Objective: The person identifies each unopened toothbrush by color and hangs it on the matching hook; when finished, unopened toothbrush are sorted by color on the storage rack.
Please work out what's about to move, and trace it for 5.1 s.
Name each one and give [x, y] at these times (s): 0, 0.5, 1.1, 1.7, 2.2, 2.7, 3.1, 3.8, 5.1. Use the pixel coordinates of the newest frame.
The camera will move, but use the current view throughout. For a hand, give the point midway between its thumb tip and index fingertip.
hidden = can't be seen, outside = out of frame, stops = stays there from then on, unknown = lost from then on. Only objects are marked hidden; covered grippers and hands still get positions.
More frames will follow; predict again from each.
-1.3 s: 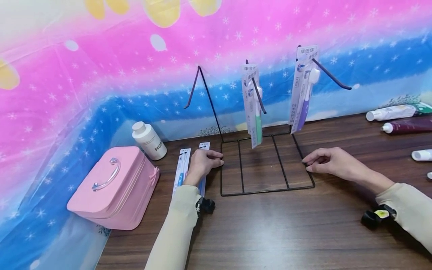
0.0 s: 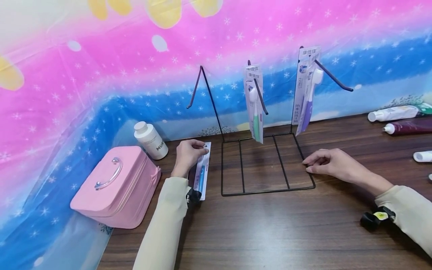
blue toothbrush in white packaging: [203, 171] [202, 171] [203, 170] [210, 160] [216, 142] [211, 135] [207, 135] [205, 128] [207, 111]
left hand: [203, 147] [202, 150] [200, 152] [206, 138] [210, 125] [201, 121] [196, 121] [194, 115] [198, 107]

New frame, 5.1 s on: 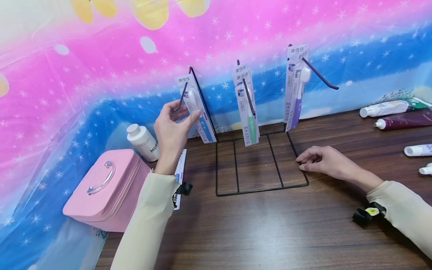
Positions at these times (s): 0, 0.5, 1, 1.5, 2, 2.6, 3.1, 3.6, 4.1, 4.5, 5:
blue toothbrush in white packaging: [179, 176] [179, 176] [179, 176] [177, 178] [177, 178] [178, 172] [182, 162] [192, 146] [192, 135] [190, 132] [188, 132]
left hand: [189, 108] [178, 133] [178, 147] [177, 156] [177, 160] [178, 152] [182, 139] [190, 128] [188, 117] [186, 115] [181, 115]

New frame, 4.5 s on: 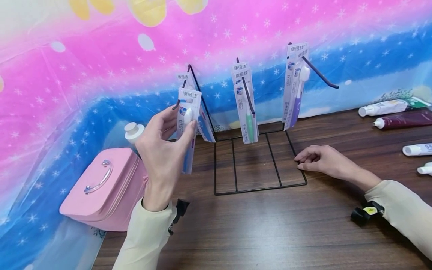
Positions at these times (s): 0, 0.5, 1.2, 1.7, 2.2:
blue toothbrush in white packaging: [188, 132] [187, 132] [190, 127] [192, 119] [194, 113]
left hand: [184, 114] [180, 114] [180, 110] [183, 105] [185, 101]

